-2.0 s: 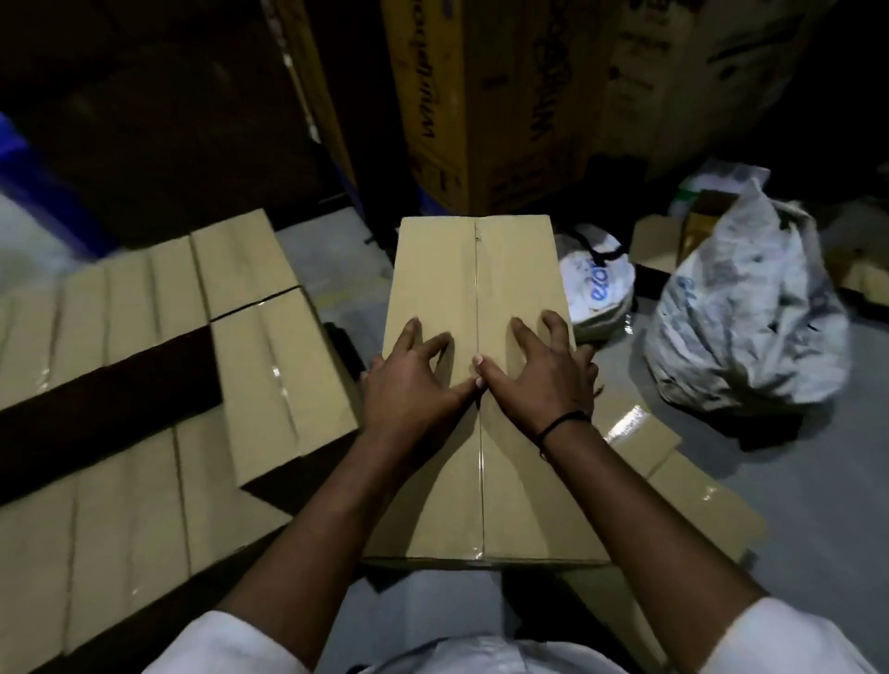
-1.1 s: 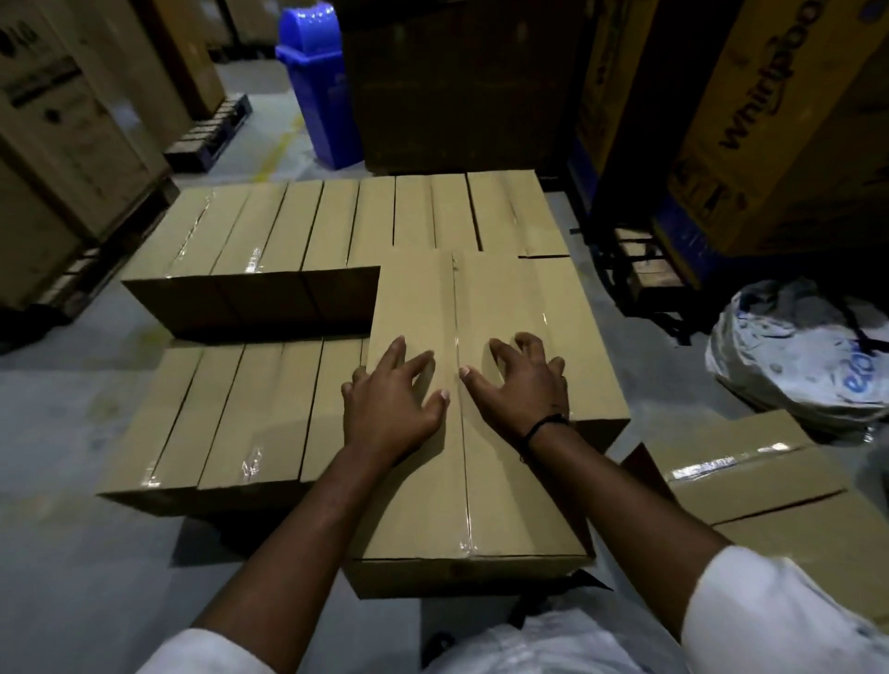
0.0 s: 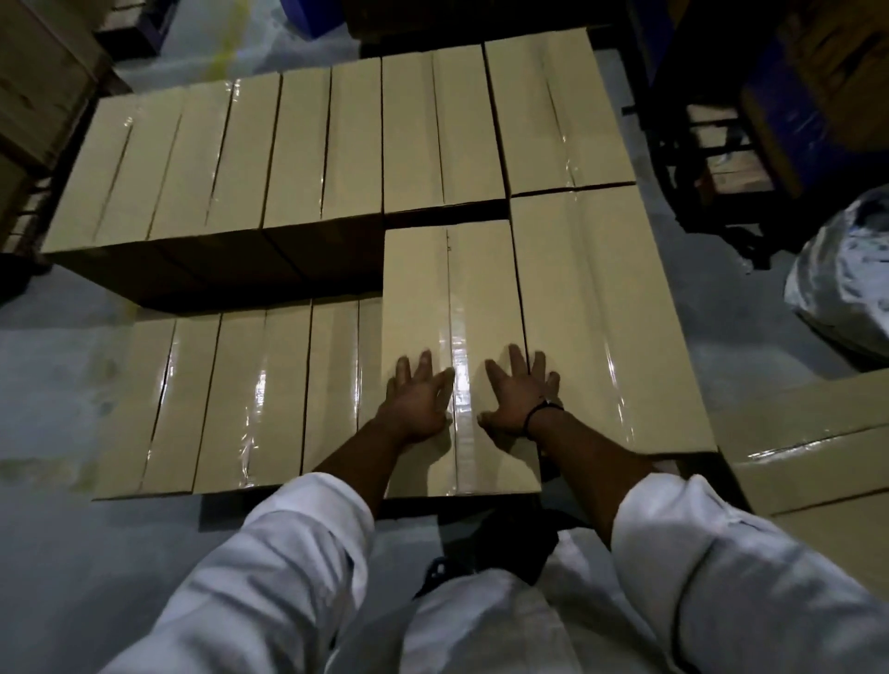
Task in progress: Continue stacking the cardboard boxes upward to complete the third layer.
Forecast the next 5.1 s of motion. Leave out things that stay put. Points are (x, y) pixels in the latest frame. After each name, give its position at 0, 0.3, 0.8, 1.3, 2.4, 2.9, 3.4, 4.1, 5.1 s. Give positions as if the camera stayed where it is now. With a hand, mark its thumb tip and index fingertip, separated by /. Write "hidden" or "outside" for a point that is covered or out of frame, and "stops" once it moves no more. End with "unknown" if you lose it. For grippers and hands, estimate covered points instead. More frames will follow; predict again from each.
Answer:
taped brown cardboard box: (456, 354) (456, 350) (452, 344) (452, 324) (451, 320) (461, 328) stops
left hand: (450, 415)/(450, 361) (448, 474)/(446, 401) (433, 505)/(445, 415) (433, 482)/(445, 397) (443, 479)/(445, 395) (495, 458)/(475, 384) (679, 615)/(661, 513) outside outside
right hand: (480, 417)/(491, 360) (483, 480)/(502, 395) (492, 497)/(499, 404) (501, 476)/(507, 405) (527, 464)/(509, 404) (520, 460)/(561, 399) (716, 610)/(805, 559) outside outside

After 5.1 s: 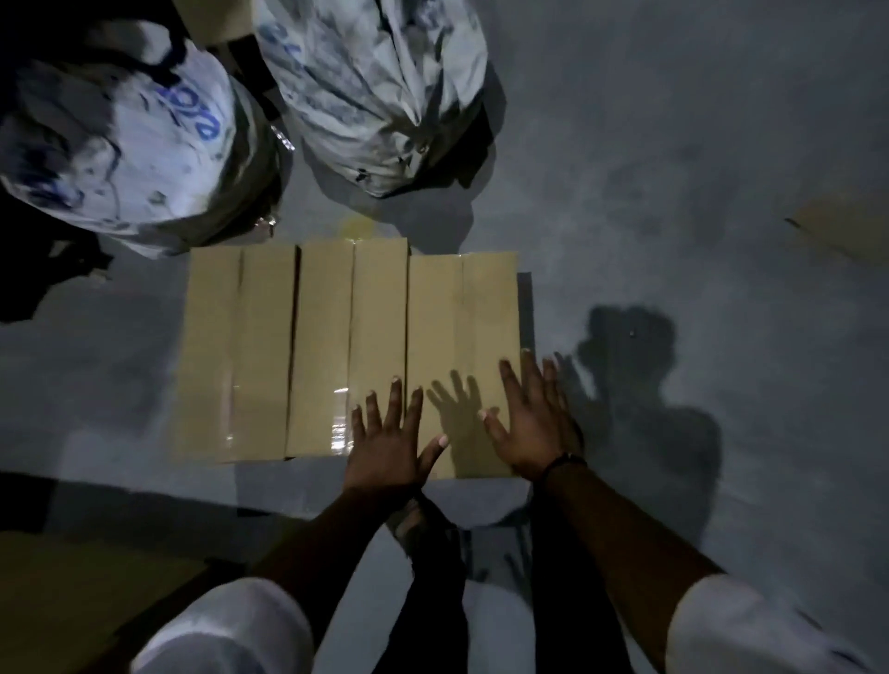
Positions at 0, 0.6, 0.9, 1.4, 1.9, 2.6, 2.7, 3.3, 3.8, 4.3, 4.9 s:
taped brown cardboard box: (464, 361) (476, 352) (489, 354) (518, 366) hidden hidden hidden hidden outside outside outside
left hand: (443, 427)/(414, 380) (468, 383)/(442, 351) (493, 372)/(465, 336) (508, 358)/(446, 329) unknown
right hand: (486, 403)/(505, 356) (501, 388)/(510, 349) (497, 380)/(514, 341) (523, 351)/(547, 261) unknown

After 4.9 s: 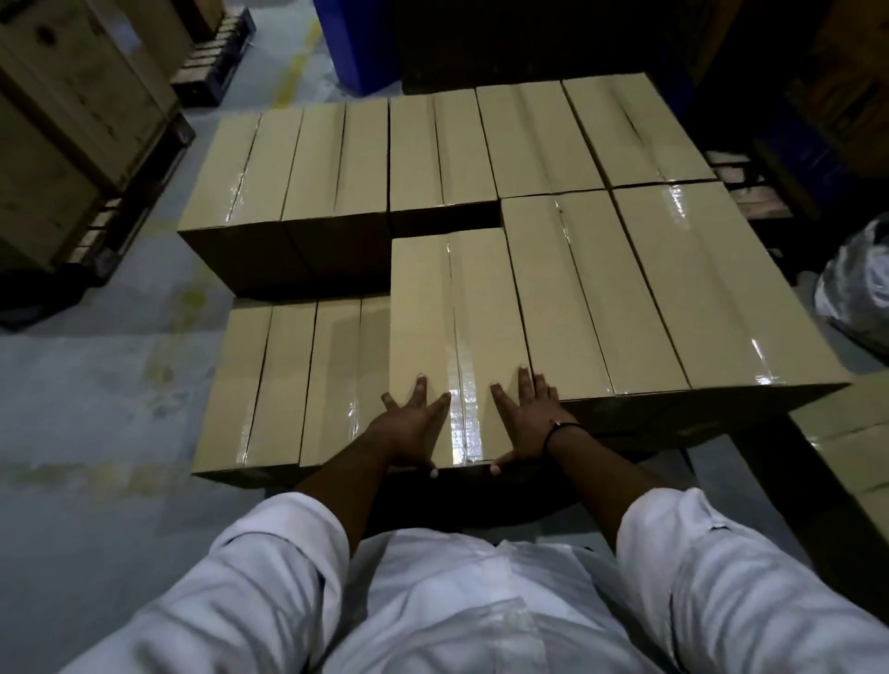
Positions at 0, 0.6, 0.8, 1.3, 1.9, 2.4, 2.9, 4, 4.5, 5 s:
taped brown cardboard box: (456, 341) (454, 311) (454, 310) (453, 309) (452, 307) (452, 309) (452, 309) hidden hidden hidden
left hand: (432, 481)/(446, 395) (430, 433)/(441, 363) (429, 427)/(441, 360) (430, 427)/(440, 361) (429, 422)/(439, 354) (471, 383)/(453, 332) (703, 455)/(686, 375) outside outside outside
right hand: (493, 470)/(496, 379) (491, 423)/(509, 372) (497, 417)/(507, 373) (530, 396)/(508, 368) (523, 392)/(508, 367) (517, 380)/(528, 340) (729, 451)/(768, 405) outside outside outside

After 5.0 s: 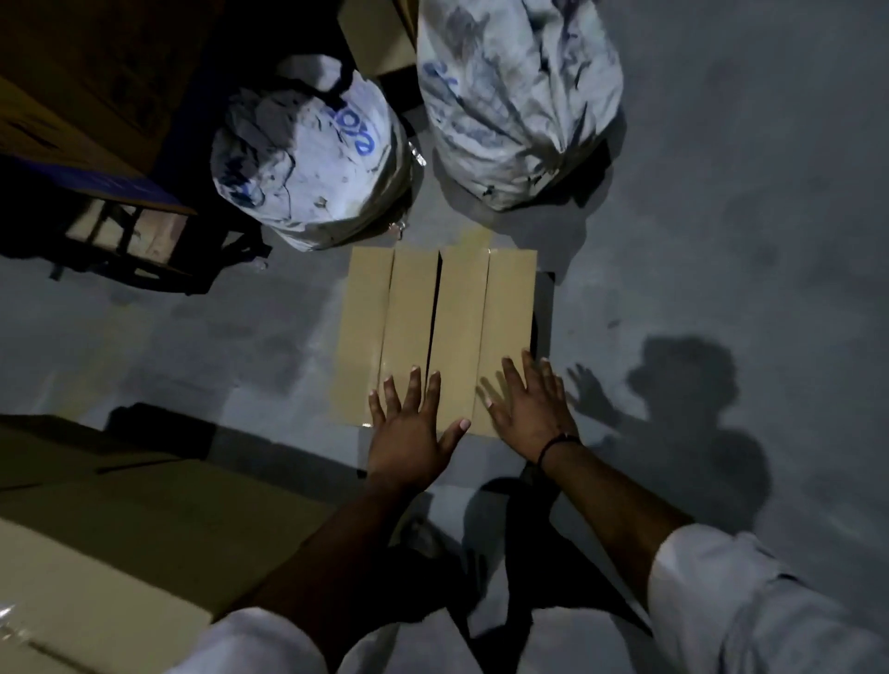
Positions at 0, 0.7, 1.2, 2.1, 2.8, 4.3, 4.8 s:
taped brown cardboard box: (483, 341) (484, 328) (500, 335) (349, 305) outside outside outside
left hand: (464, 416)/(432, 368) (464, 368)/(454, 341) (494, 345)/(482, 321) (314, 402)/(241, 355) unknown
right hand: (489, 395)/(508, 355) (490, 351)/(509, 327) (496, 346)/(524, 322) (330, 378)/(363, 234) unknown

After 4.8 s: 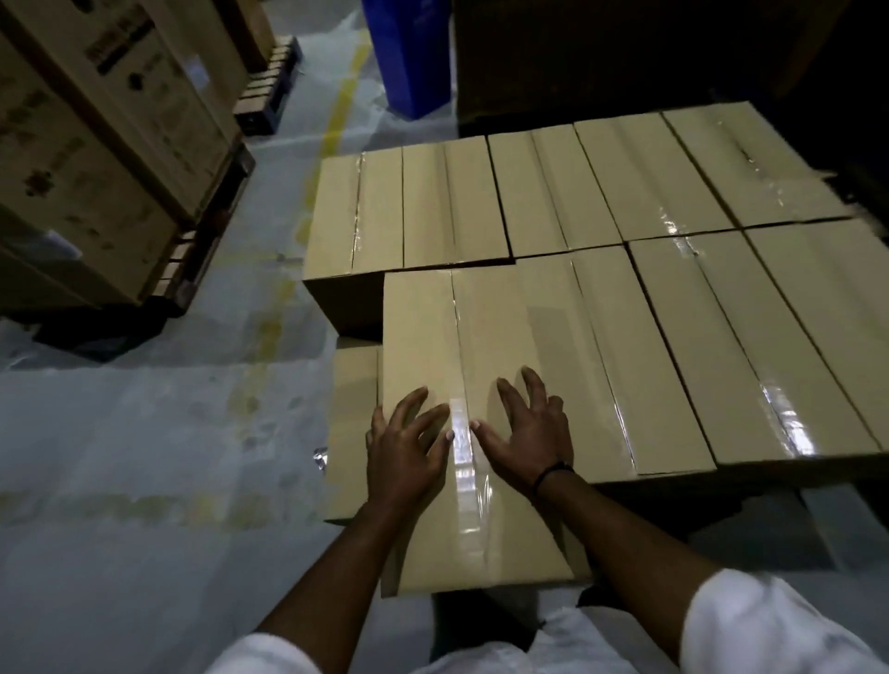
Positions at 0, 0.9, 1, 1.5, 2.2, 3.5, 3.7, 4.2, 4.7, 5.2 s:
taped brown cardboard box: (468, 417) (472, 385) (473, 378) (471, 358) (470, 344) (465, 345) (467, 345) (445, 317) stops
left hand: (449, 431)/(444, 407) (464, 567)/(461, 469) (463, 560)/(462, 464) (458, 517)/(461, 448) (455, 499)/(459, 434) (456, 499)/(460, 433) (454, 496)/(461, 434) (641, 503)/(617, 413) (880, 572)/(863, 458) outside
right hand: (477, 421)/(503, 383) (512, 550)/(527, 460) (511, 543)/(530, 457) (507, 510)/(530, 451) (547, 489)/(541, 457) (553, 471)/(555, 469) (555, 474)/(555, 470) (671, 485)/(716, 431) outside outside

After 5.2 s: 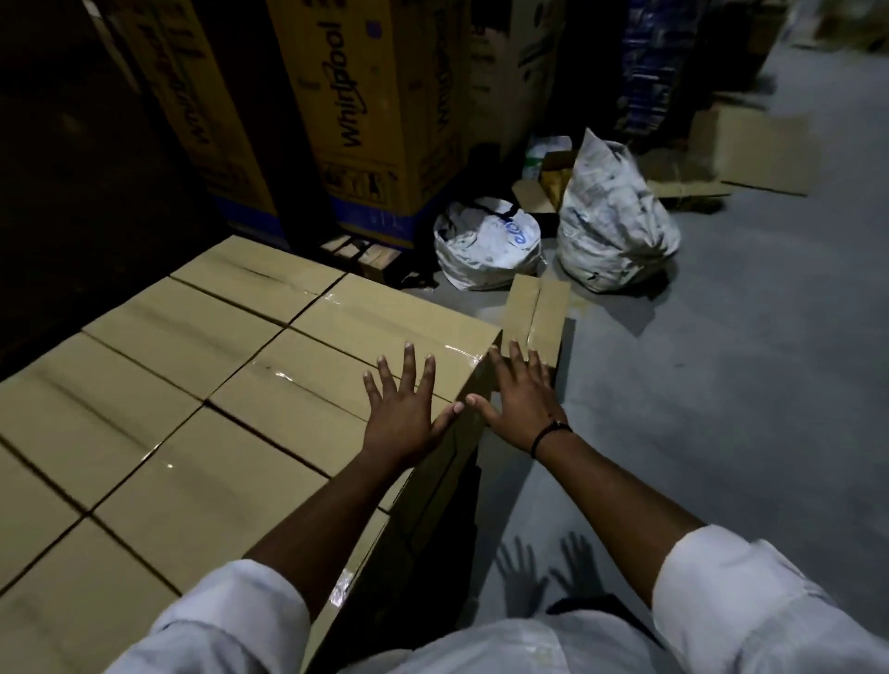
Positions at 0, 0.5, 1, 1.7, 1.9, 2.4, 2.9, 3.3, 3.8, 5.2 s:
taped brown cardboard box: (535, 320) (535, 320) (535, 320) (535, 320) (535, 320) (535, 320) (543, 305) (542, 231) (522, 161) (419, 665)
left hand: (459, 404)/(426, 357) (528, 323)/(505, 294) (564, 261)/(538, 243) (545, 238)/(530, 229) (543, 249)/(527, 244) (537, 302)/(520, 294) (548, 283)/(534, 282) (556, 205)/(532, 205) (557, 137)/(527, 129) (461, 643)/outside
right hand: (471, 393)/(496, 345) (541, 319)/(565, 293) (581, 263)/(594, 245) (561, 242)/(573, 232) (557, 256)/(570, 249) (542, 313)/(553, 305) (549, 284)/(560, 281) (552, 200)/(552, 192) (551, 131)/(535, 110) (438, 628)/(342, 592)

